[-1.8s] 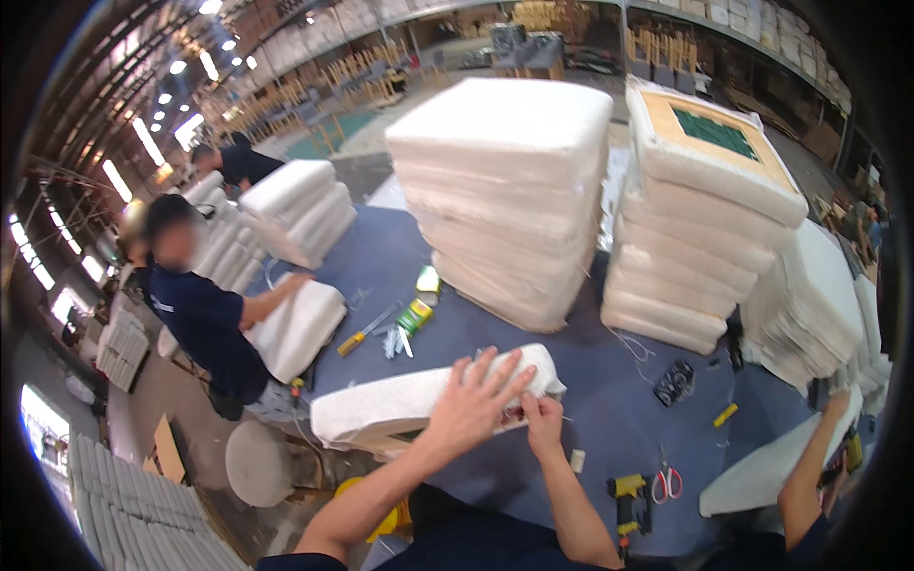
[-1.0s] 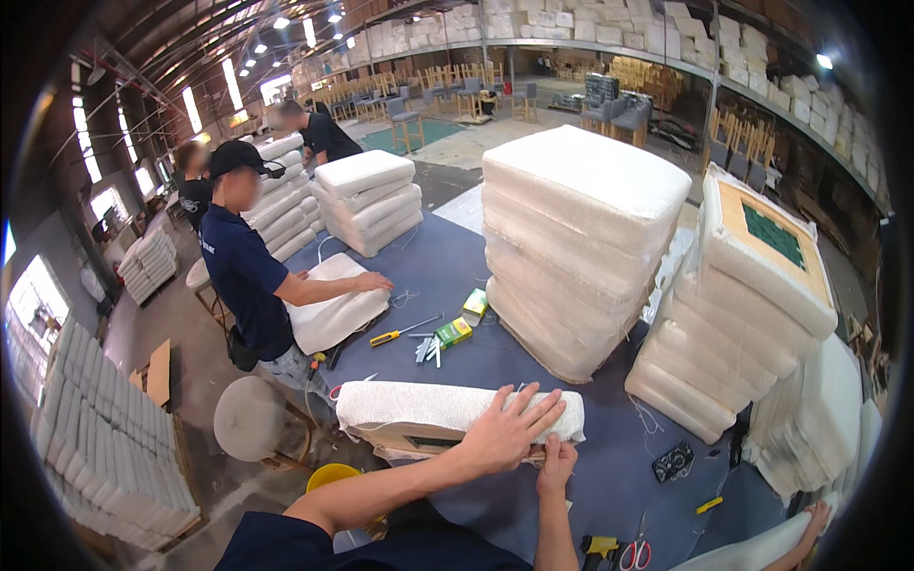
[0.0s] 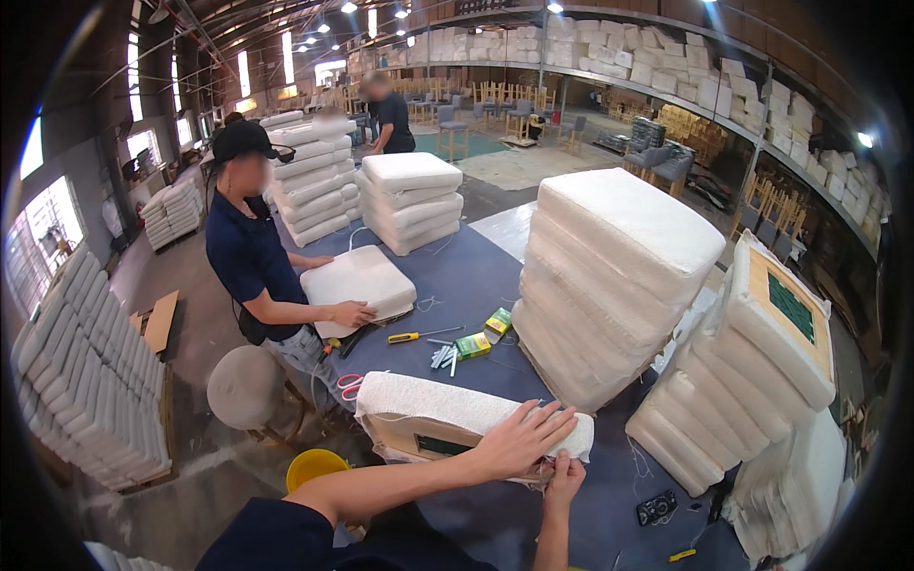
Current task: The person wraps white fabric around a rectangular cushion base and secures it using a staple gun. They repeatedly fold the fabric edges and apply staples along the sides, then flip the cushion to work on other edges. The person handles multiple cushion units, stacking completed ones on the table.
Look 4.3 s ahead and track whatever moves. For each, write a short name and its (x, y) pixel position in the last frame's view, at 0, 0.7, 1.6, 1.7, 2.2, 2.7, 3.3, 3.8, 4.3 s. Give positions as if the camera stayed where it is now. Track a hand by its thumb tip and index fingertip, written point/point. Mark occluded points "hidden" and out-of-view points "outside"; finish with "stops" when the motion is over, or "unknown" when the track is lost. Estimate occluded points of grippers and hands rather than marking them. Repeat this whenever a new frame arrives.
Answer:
white fabric-covered seat cushion with wooden base: (468, 424) (470, 418) (469, 419) (473, 418) (481, 431) (469, 429) (469, 427) (471, 432) (471, 452)
small pale wooden block: (562, 527) (562, 527) (562, 527) (562, 527) (562, 527) (551, 530) (544, 532) (539, 536) (589, 491)
left hand: (547, 457)/(573, 416) (546, 453)/(574, 415) (548, 445)/(578, 418) (547, 446)/(579, 417) (543, 466)/(575, 429) (563, 456)/(567, 413) (561, 458)/(565, 412) (557, 462)/(562, 409) (551, 488)/(560, 435)
right hand: (564, 450)/(549, 463) (563, 447)/(549, 459) (567, 447)/(552, 456) (566, 446)/(550, 456) (555, 460)/(539, 464) (561, 464)/(545, 466) (537, 524)/(557, 530) (543, 531)/(551, 539) (586, 490)/(587, 500)

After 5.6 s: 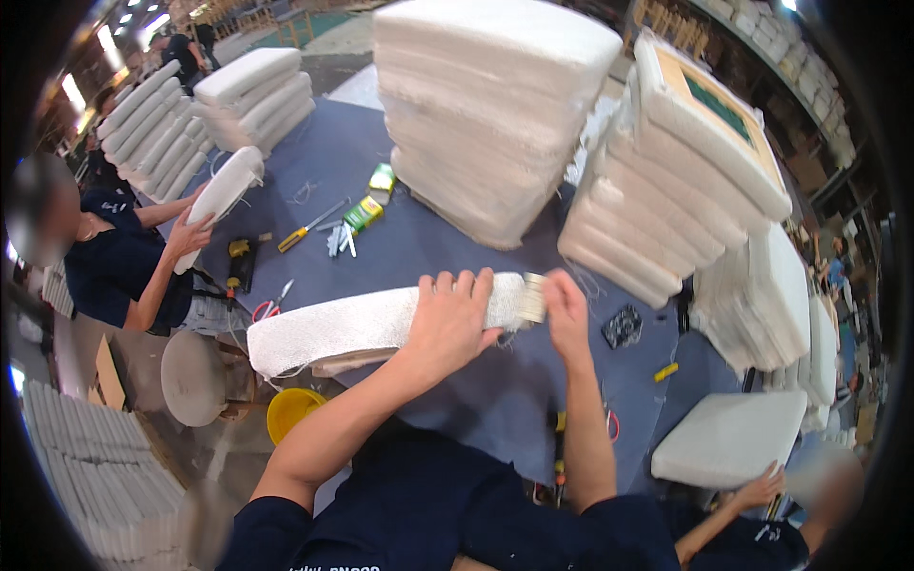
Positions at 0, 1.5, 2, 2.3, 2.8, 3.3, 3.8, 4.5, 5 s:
white fabric-covered seat cushion with wooden base: (388, 325) (389, 319) (396, 325) (387, 324) (393, 318) (402, 318) (399, 315) (400, 317) (407, 323)
yellow and black staple gun: (558, 445) (523, 319) (487, 340) (471, 330) (496, 315) (490, 320) (455, 337) (472, 322) (453, 348)
small pale wooden block: (533, 297) (570, 360) stops
left hand: (493, 330)/(486, 270) (471, 267)/(479, 216) (447, 250)/(462, 224) (432, 247)/(450, 223) (432, 266)/(464, 238) (425, 271)/(460, 240) (406, 250)/(422, 224) (398, 279)/(431, 244) (399, 301)/(429, 241)
right hand: (543, 283)/(542, 294) (489, 311)/(493, 306) (461, 329)/(468, 320) (443, 324)/(456, 314) (462, 311)/(470, 299) (451, 312)/(458, 299) (425, 338)/(439, 315) (434, 318)/(442, 304) (417, 345)/(432, 325)

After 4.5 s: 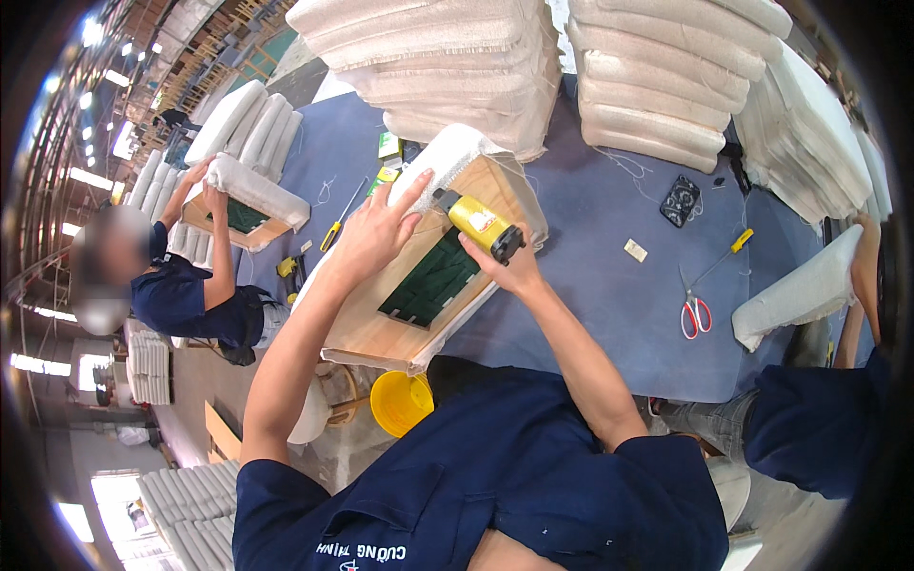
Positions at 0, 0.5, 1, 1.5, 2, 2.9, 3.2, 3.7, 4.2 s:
white fabric-covered seat cushion with wooden base: (426, 254) (431, 257) (473, 223) (464, 211) (467, 213) (472, 224) (458, 214) (456, 221) (461, 223)
yellow and black staple gun: (478, 226) (470, 261) (516, 267) (493, 260) (529, 208) (495, 267) (508, 237) (482, 253) (467, 288)
left hand: (411, 219)/(426, 173) (416, 238)/(420, 170) (447, 173)/(462, 153) (445, 191)/(460, 154) (452, 208)/(470, 160) (434, 215)/(444, 172) (432, 223)/(447, 174) (431, 237)/(450, 178) (383, 216)/(398, 192)
right hand: (460, 244)/(465, 227) (453, 277)/(463, 252) (497, 291)/(505, 257) (481, 290)/(490, 253) (507, 231)/(510, 217) (480, 293)/(492, 262) (487, 256)/(489, 242) (466, 271)/(470, 253) (460, 301)/(465, 281)

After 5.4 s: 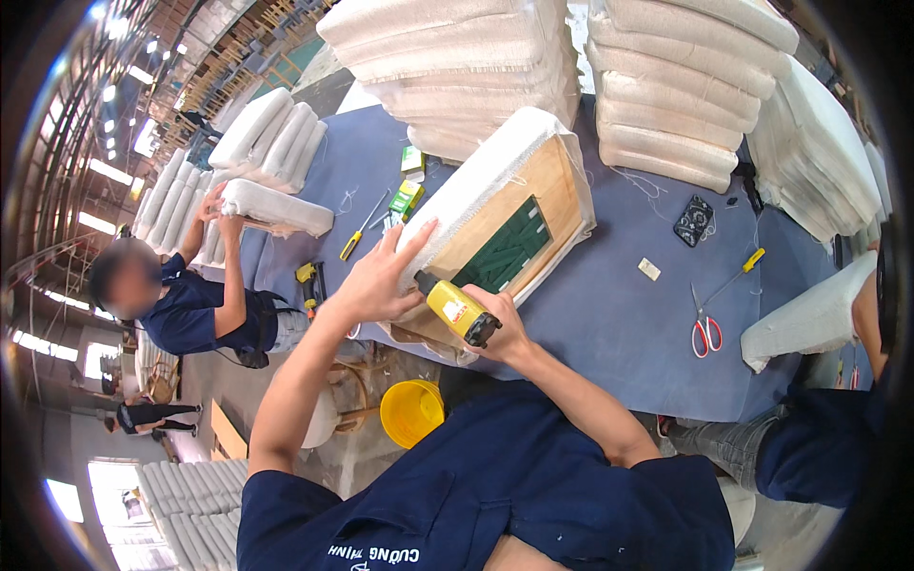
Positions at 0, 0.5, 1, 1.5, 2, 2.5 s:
white fabric-covered seat cushion with wooden base: (493, 228) (479, 227) (482, 230) (483, 227) (495, 261) (525, 282)
yellow and black staple gun: (457, 308) (461, 318) (443, 320) (429, 341) (555, 341) (611, 334)
left hand: (418, 288)/(433, 220) (386, 287)/(398, 249) (392, 303)/(402, 256) (376, 322)/(392, 253) (445, 372)/(382, 295) (475, 393)/(427, 333)
right hand: (453, 327)/(456, 303) (458, 337)/(459, 311) (436, 346)/(446, 316) (427, 357)/(430, 333) (559, 366)/(569, 333) (510, 359)/(507, 310)

